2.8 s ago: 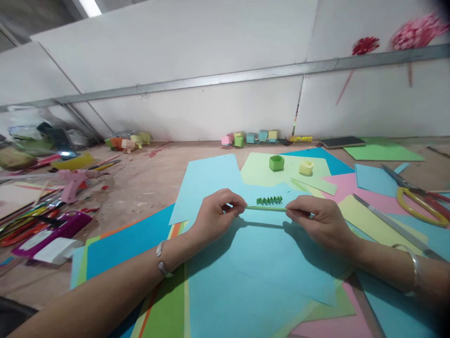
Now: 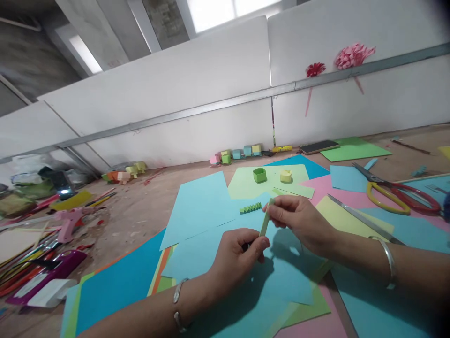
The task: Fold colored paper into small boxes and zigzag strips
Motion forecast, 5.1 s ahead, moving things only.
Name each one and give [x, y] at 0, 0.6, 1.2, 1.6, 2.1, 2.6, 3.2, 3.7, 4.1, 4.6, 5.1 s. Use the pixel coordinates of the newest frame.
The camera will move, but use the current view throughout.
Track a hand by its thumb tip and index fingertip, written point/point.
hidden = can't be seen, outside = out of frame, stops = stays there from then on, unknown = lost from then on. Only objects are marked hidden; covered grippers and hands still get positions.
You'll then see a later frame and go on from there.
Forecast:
light green paper strip: [263, 230] [260, 249] [264, 244] [264, 246] [267, 243] [263, 244] [264, 239] [268, 231] stops
left hand: [265, 237]/[261, 260] [268, 236]/[267, 252] [269, 235]/[267, 251] [271, 227]/[265, 250] [273, 234]/[269, 248] [269, 228]/[264, 246] [269, 232]/[262, 253] [278, 249]/[274, 259] [272, 245]/[271, 253] [267, 240]/[270, 248] [261, 230]/[271, 243]
right hand: [263, 210]/[268, 219] [262, 219]/[262, 221] [262, 228]/[268, 233] [264, 227]/[265, 232] [269, 220]/[267, 227] [266, 230]/[258, 239] [264, 228]/[265, 232] [271, 214]/[268, 217] [270, 223]/[270, 227] [267, 222]/[264, 222] [267, 220]/[267, 220]

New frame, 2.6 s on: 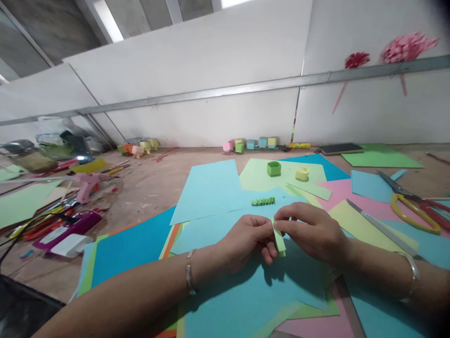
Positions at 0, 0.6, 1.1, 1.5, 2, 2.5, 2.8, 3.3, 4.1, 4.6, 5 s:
light green paper strip: [278, 237] [279, 232] [284, 225] [285, 229] [281, 229] [280, 227] [280, 226] [279, 213] [275, 210] [276, 216] [274, 216]
left hand: [287, 222]/[278, 239] [285, 226]/[275, 245] [293, 244]/[288, 253] [287, 239]/[286, 247] [281, 233]/[285, 242] [275, 222]/[285, 237] [280, 227]/[283, 240] [268, 221]/[272, 231] [255, 215]/[262, 218] [265, 219]/[270, 213] [266, 217]/[268, 220]
right hand: [284, 223]/[274, 231] [280, 221]/[281, 225] [288, 209]/[285, 211] [287, 217]/[284, 222] [282, 215]/[278, 215] [283, 214]/[281, 213] [284, 214]/[279, 215] [289, 208]/[277, 198] [281, 211]/[281, 211] [281, 214]/[282, 218] [277, 218]/[273, 215]

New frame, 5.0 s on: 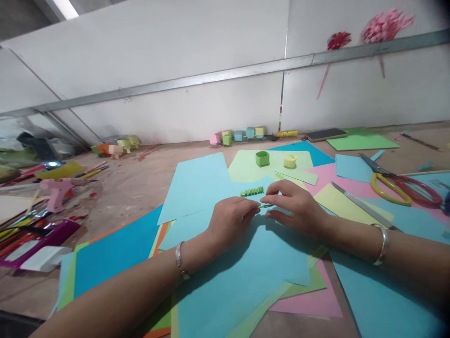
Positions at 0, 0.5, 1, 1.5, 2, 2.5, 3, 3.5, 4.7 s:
light green paper strip: [264, 206] [265, 214] [266, 220] [264, 210] [264, 203] [264, 204] stops
left hand: [256, 207]/[258, 210] [259, 212]/[261, 217] [259, 221]/[262, 222] [258, 210]/[259, 206] [254, 205]/[258, 206] [255, 205]/[259, 207] [255, 207]/[258, 209] [258, 208]/[261, 210] [260, 210]/[260, 213]
right hand: [266, 207]/[262, 205] [272, 209]/[270, 218] [276, 212]/[279, 221] [276, 207]/[275, 213] [274, 204]/[268, 204] [270, 205]/[268, 209] [272, 203]/[269, 209] stops

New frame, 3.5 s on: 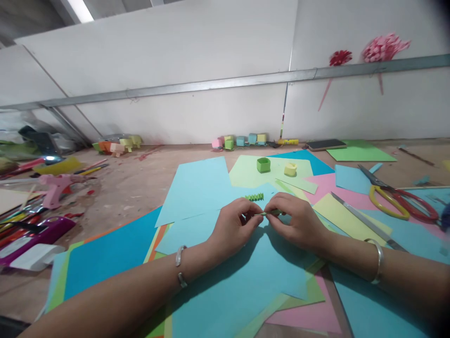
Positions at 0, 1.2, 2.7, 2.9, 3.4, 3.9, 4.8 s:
right hand: [271, 213]/[269, 218] [271, 213]/[271, 220] [275, 215]/[275, 223] [270, 215]/[267, 220] [270, 220]/[254, 216] [265, 213]/[265, 216] [271, 214]/[277, 229]

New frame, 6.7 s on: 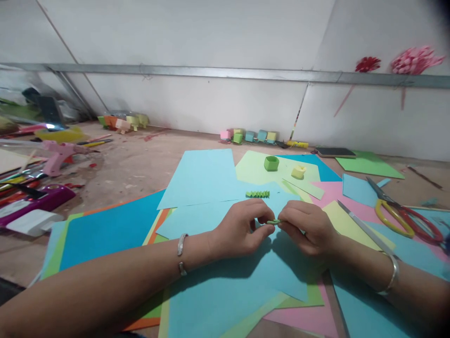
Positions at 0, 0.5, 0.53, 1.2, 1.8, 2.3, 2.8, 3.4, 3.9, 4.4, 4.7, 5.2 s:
light green paper strip: [274, 223] [278, 220] [279, 220] [275, 216] [276, 212] [275, 212] [274, 214] [274, 215] [277, 217] [276, 218] [274, 219] [275, 229]
left hand: [272, 226]/[273, 229] [270, 218]/[264, 226] [269, 218]/[264, 226] [270, 214]/[262, 222] [273, 222]/[270, 217] [268, 214]/[268, 219] [268, 216]/[268, 221] [268, 217]/[269, 221] [273, 223]/[279, 223] [269, 224]/[278, 224] [271, 218]/[271, 223] [274, 226]/[275, 226]
right hand: [284, 221]/[285, 232] [282, 223]/[278, 229] [281, 223]/[278, 228] [278, 220]/[271, 210] [283, 213]/[275, 212] [280, 210]/[275, 210] [281, 212]/[276, 215] [282, 213]/[278, 217] [286, 211]/[283, 217] [283, 213]/[279, 218] [279, 213]/[273, 218] [278, 223]/[281, 228]

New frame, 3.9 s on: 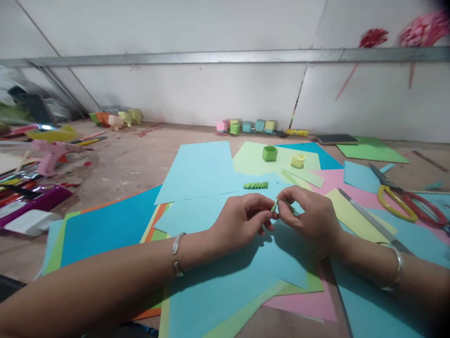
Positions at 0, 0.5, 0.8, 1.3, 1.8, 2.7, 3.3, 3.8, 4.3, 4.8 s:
light green paper strip: [275, 207] [274, 209] [272, 209] [273, 220] [271, 227] [271, 202] [270, 205] [269, 211] [273, 214] [275, 209]
left hand: [271, 214]/[277, 214] [266, 214]/[276, 214] [269, 208]/[269, 213] [272, 216]/[273, 217] [271, 226]/[267, 226] [265, 200]/[265, 204] [268, 203]/[268, 197] [266, 215]/[269, 213] [265, 216]/[273, 213] [261, 208]/[271, 209]
right hand: [284, 200]/[281, 207] [281, 203]/[277, 208] [277, 203]/[271, 209] [276, 213]/[279, 218] [276, 219]/[280, 223] [277, 204]/[277, 209] [277, 202]/[272, 206] [270, 214]/[275, 220] [276, 216]/[274, 221] [275, 212]/[270, 214]

